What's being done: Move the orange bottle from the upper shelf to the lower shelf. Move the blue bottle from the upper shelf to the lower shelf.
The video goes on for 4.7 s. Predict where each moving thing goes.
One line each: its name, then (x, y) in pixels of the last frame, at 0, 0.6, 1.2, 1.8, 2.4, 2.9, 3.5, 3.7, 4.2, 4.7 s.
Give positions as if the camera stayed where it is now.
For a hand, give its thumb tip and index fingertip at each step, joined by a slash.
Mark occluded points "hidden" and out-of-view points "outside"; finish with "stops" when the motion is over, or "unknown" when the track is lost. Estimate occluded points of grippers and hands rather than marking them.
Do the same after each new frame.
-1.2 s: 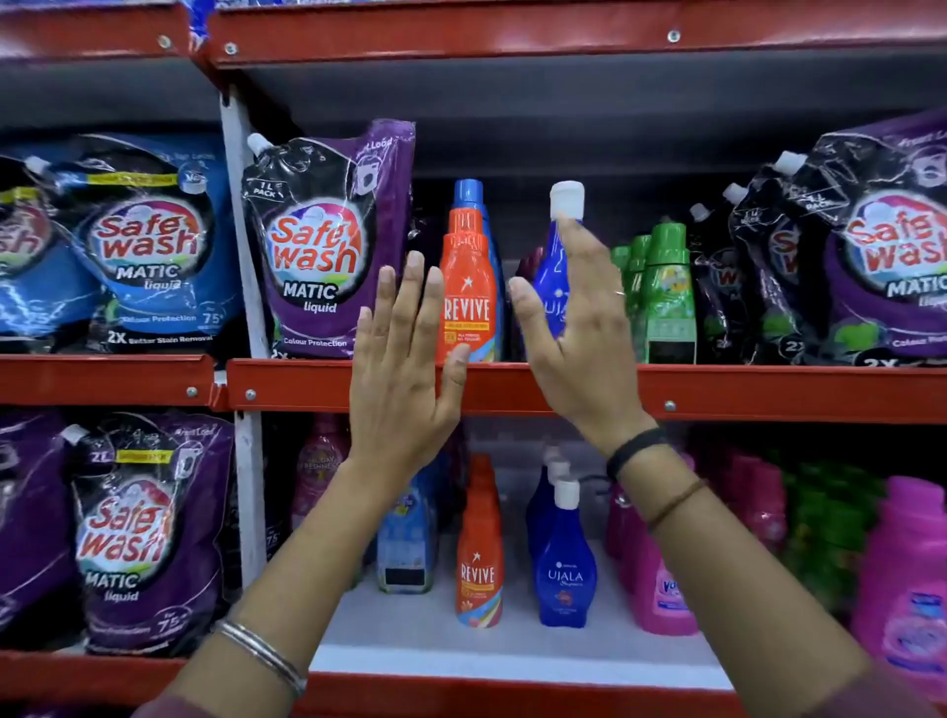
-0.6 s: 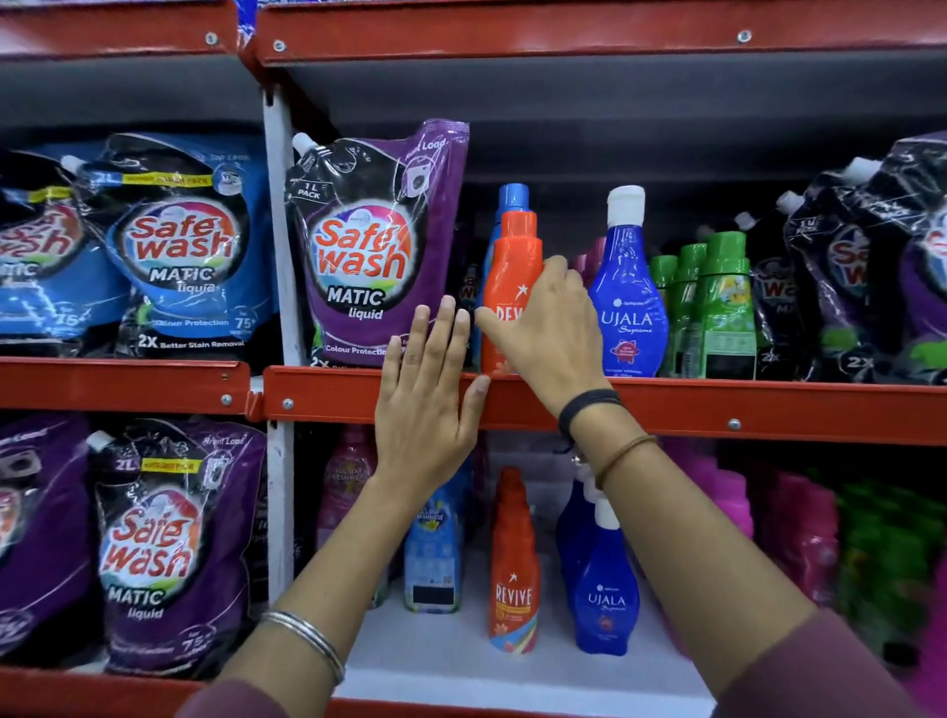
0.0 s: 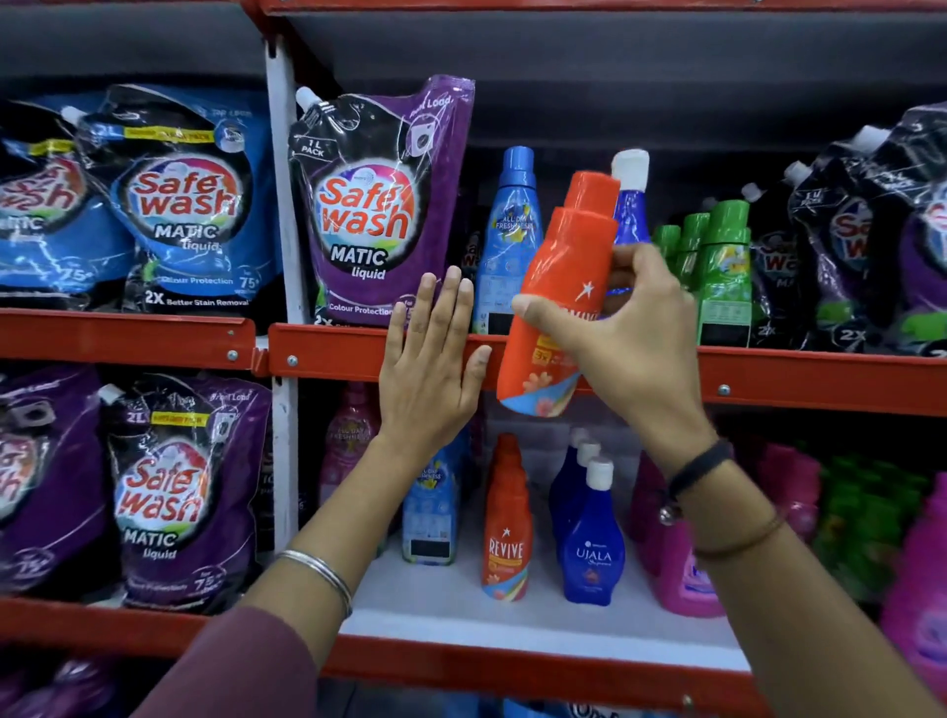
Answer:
orange Revive bottle: (559, 296) (524, 534) (504, 562) (507, 573) stops
blue Ujala bottle: (630, 237) (630, 237) (630, 237) (630, 237) (625, 253) (739, 237) (656, 515) (619, 555) (601, 564) (605, 567)
left hand: (482, 339)/(459, 280) (490, 354)/(483, 300) (491, 353)/(482, 298) (520, 359)/(499, 301) (560, 344)/(531, 287) (564, 346)/(532, 290) (564, 346)/(534, 290) (566, 346)/(536, 290) (564, 345)/(535, 292) (608, 336)/(587, 273)
right hand: (516, 293)/(590, 248) (493, 541)/(541, 509) (471, 573)/(525, 533) (629, 364)/(674, 351) (570, 293)/(655, 247) (642, 272)/(769, 223) (602, 543)/(678, 492) (576, 584)/(642, 536) (559, 594)/(628, 552) (739, 537)/(809, 533)

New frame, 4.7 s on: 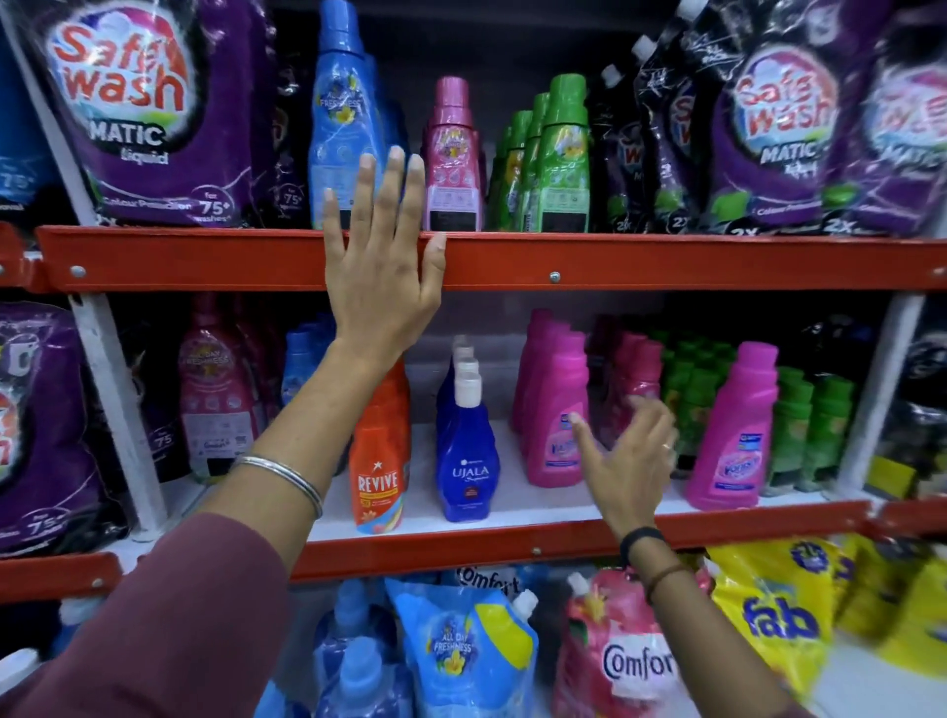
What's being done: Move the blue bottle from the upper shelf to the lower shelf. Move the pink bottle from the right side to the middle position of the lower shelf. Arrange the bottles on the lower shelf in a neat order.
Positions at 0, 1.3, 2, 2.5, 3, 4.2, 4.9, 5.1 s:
pink Vanish bottle: (735, 431) (614, 412) (565, 430) (581, 432) (584, 435) (573, 431) stops
left hand: (435, 227)/(406, 157) (445, 237)/(426, 174) (446, 237)/(430, 177) (566, 396)/(563, 348) (581, 451)/(541, 423) (450, 466)/(434, 436) (434, 451)/(457, 432) (437, 452)/(452, 426)
right hand: (575, 414)/(633, 404) (575, 413)/(645, 398) (533, 434)/(601, 424) (645, 425)/(620, 431) (634, 438)/(597, 431) (549, 459)/(523, 443) (529, 445)/(493, 450) (526, 448)/(492, 446)

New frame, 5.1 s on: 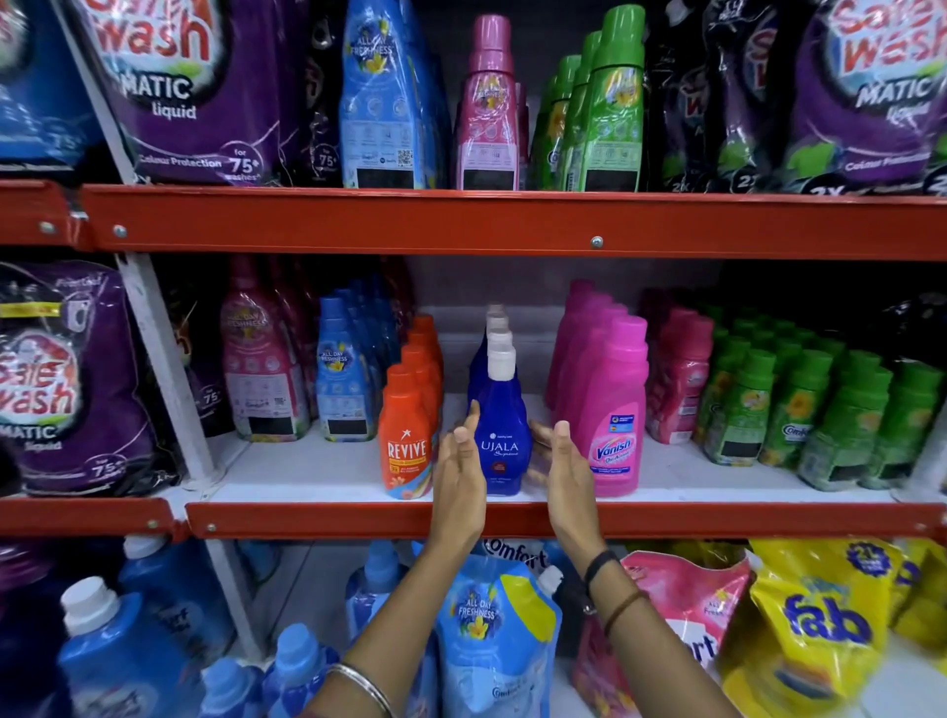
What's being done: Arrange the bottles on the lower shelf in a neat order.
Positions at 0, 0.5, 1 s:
left hand: (467, 423)/(484, 398) (347, 431)/(363, 404) (358, 427)/(383, 401)
right hand: (560, 424)/(525, 419) (441, 447)/(437, 420) (441, 427)/(415, 423)

